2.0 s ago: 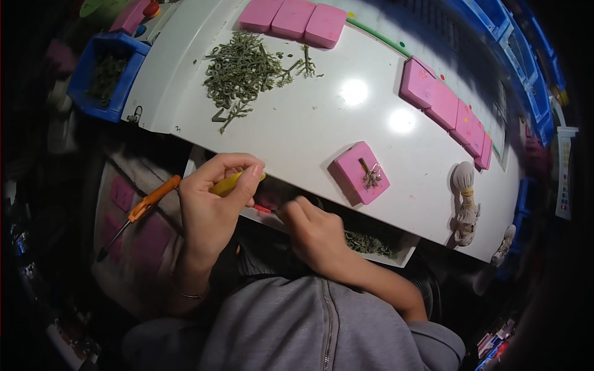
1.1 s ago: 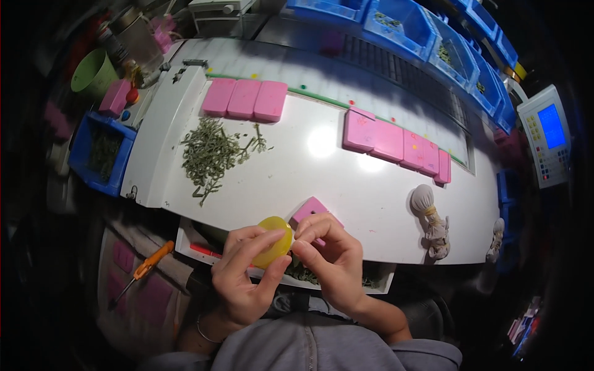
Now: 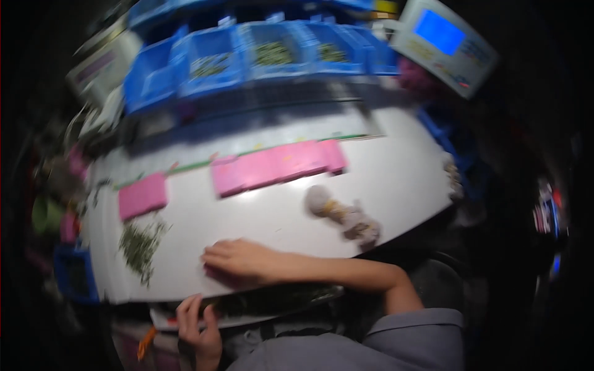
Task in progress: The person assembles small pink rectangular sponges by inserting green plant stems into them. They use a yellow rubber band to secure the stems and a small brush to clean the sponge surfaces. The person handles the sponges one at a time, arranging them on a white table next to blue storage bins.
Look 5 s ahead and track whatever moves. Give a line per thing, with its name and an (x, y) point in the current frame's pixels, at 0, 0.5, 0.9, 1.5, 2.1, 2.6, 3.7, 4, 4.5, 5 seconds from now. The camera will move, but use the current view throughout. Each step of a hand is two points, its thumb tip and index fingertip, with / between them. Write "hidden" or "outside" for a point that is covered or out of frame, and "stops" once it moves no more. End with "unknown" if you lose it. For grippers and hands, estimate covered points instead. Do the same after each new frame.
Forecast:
pink block with a sprig on top: (221, 270) (302, 232) (383, 112) hidden hidden hidden hidden hidden hidden hidden
small plain pink block: (187, 113) (187, 113) (187, 113) (187, 113) (187, 113) hidden (193, 247) (205, 242) (177, 364) outside
left hand: (207, 307)/(200, 298) (255, 256)/(274, 238) (267, 269)/(265, 250) (282, 263)/(280, 247) (284, 256)/(285, 246) (215, 293)/(215, 285) (182, 245)/(210, 227) (214, 250)/(212, 231) (181, 364)/(178, 367) outside
right hand: (224, 275)/(201, 256) (302, 259)/(303, 200) (384, 115)/(393, 106) (402, 106)/(404, 103) (374, 122)/(369, 113) (219, 123)/(217, 100) (208, 270)/(173, 218) (224, 278)/(188, 227) (239, 299)/(216, 295) (208, 339)/(190, 339)

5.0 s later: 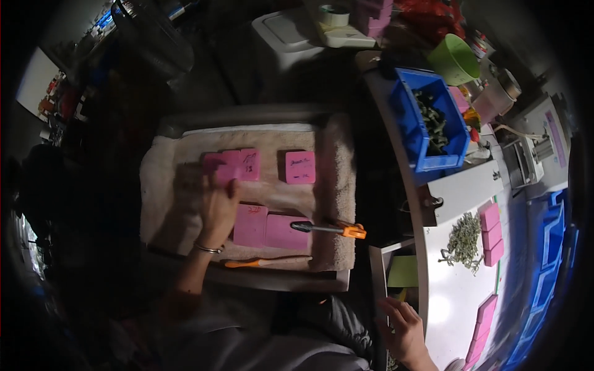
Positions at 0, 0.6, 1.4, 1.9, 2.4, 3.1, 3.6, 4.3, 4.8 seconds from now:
small plain pink block: (248, 234) (192, 214) (192, 214) (192, 214) hidden hidden hidden hidden hidden
square pink mold with heart cavities: (300, 167) (300, 167) (285, 167) (289, 163) (342, 166) (447, 357) (450, 350) (447, 361) (450, 352)
pink mold with black characters: (249, 164) (249, 164) (265, 166) (261, 163) (318, 156) (450, 347) (461, 339) stops
pink mold with red markings: (232, 161) (232, 161) (240, 164) (244, 162) (291, 155) (454, 341) (462, 325) stops
pink mold with red and blue markings: (213, 165) (216, 166) (221, 170) (227, 163) (319, 236) (450, 322) (463, 311) stops
left hand: (237, 183)/(219, 172) (234, 187)/(220, 147) (236, 196)/(232, 148) (237, 165)/(245, 147) (300, 182)/(292, 115) (431, 343)/(464, 328) (408, 370)/(413, 365) (461, 342)/(441, 359) (471, 334)/(450, 348)
right hand: (380, 321)/(381, 303) (310, 191)/(302, 151) (281, 187)/(276, 150) (267, 184)/(263, 145) (340, 189)/(327, 125) (430, 357)/(461, 347) (430, 358)/(462, 348) (437, 370)/(465, 359) outside/(456, 361)

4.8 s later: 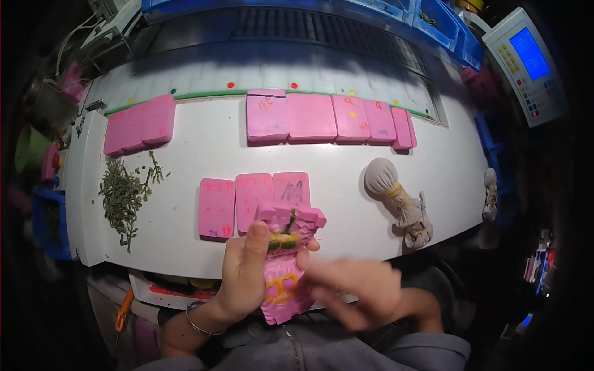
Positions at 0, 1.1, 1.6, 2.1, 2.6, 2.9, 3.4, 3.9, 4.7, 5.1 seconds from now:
square pink mold with heart cavities: (286, 255) (283, 305) (288, 296) (274, 284) (269, 295) (270, 303) (271, 294) (270, 296) hidden hidden
green stem with two hearts: (284, 237) (309, 256) (291, 273) (275, 296) (294, 273) (288, 286) (286, 299) (291, 266) hidden hidden
left hand: (249, 218)/(301, 228) (262, 259)/(308, 256) (301, 283)/(297, 272) (261, 289)/(284, 286) (295, 294)/(284, 244) (288, 289)/(289, 275) (279, 289)/(281, 285) (274, 272)/(280, 257) (238, 185)/(259, 191) (278, 187)/(298, 202)
right hand: (312, 294)/(296, 271) (326, 268)/(336, 256) (312, 289)/(316, 277) (319, 285)/(320, 277) (322, 286)/(320, 268) (327, 301)/(308, 287) (307, 305)/(313, 297) (312, 282)/(306, 268) (531, 95)/(543, 98) (537, 109)/(544, 114)

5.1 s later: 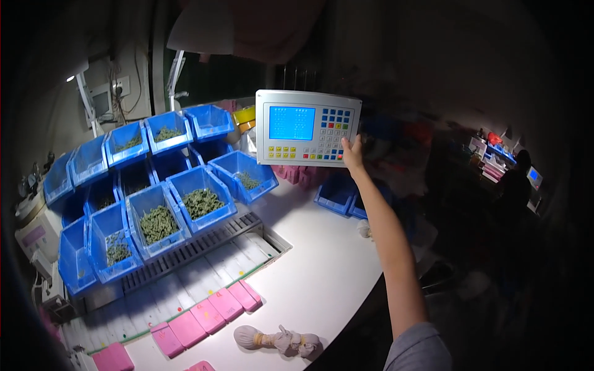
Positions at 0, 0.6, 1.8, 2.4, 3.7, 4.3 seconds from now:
tied cloth powder pouch: (278, 341) (278, 341) (218, 366) (237, 363) (249, 348) (249, 348)
left hand: outside outside/(226, 369) (168, 368)/(197, 356) (167, 369)/(192, 361) outside outside
right hand: (341, 138)/(351, 130) (251, 352)/(228, 340) outside/(211, 365) (273, 370)/(228, 364) outside outside

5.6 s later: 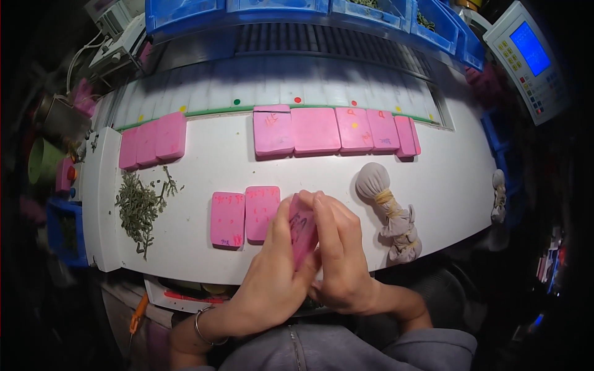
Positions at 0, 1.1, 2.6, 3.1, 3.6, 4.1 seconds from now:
pink mold with black characters: (302, 229) (301, 251) (249, 228) stops
large pink block with red writing: hidden hidden (142, 362) (158, 356) (165, 355) (343, 217)
large plain pink block: hidden hidden (144, 345) (159, 340) (177, 344) (409, 216)
green stem with small rings: hidden (300, 225) (349, 205) (336, 211) (321, 245) (433, 198)
left hand: (320, 250)/(289, 195) (268, 201)/(319, 218) (227, 305)/(214, 295) (182, 341)/(152, 334) (204, 363)/(160, 332) (382, 234)/(376, 177)
right hand: (303, 252)/(310, 199) (303, 308)/(299, 289) (368, 204)/(363, 202) (355, 227)/(351, 215) (341, 250)/(346, 245) (441, 203)/(441, 203)

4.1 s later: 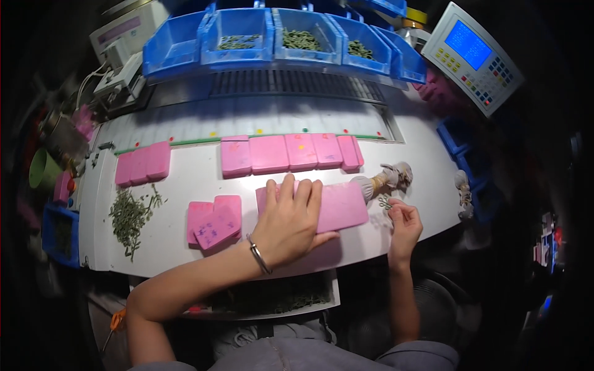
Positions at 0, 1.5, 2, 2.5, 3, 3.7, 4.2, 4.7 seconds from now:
pink mold with black characters: (217, 227) (217, 227) (217, 227) (217, 227) (217, 227) (229, 220) (233, 220) (231, 238)
large pink block with red writing: (283, 209) (280, 196) stops
large plain pink block: (341, 206) (324, 189) stops
green stem with small rings: (386, 203) (271, 265) (282, 276) (283, 294) hidden hidden hidden hidden
left hand: (331, 233)/(316, 183) (285, 282)/(283, 255) (277, 274)/(279, 266) (274, 292)/(277, 286) (274, 290)/(271, 271) (227, 249)/(211, 214) (239, 247)/(223, 214) (201, 209)/(248, 220)
right hand: (395, 207)/(395, 207) (286, 272)/(294, 258) (300, 281)/(292, 266) (287, 288)/(287, 297) (278, 276)/(274, 282) (461, 197)/(457, 195) (276, 252)/(269, 215) (355, 212)/(350, 186)

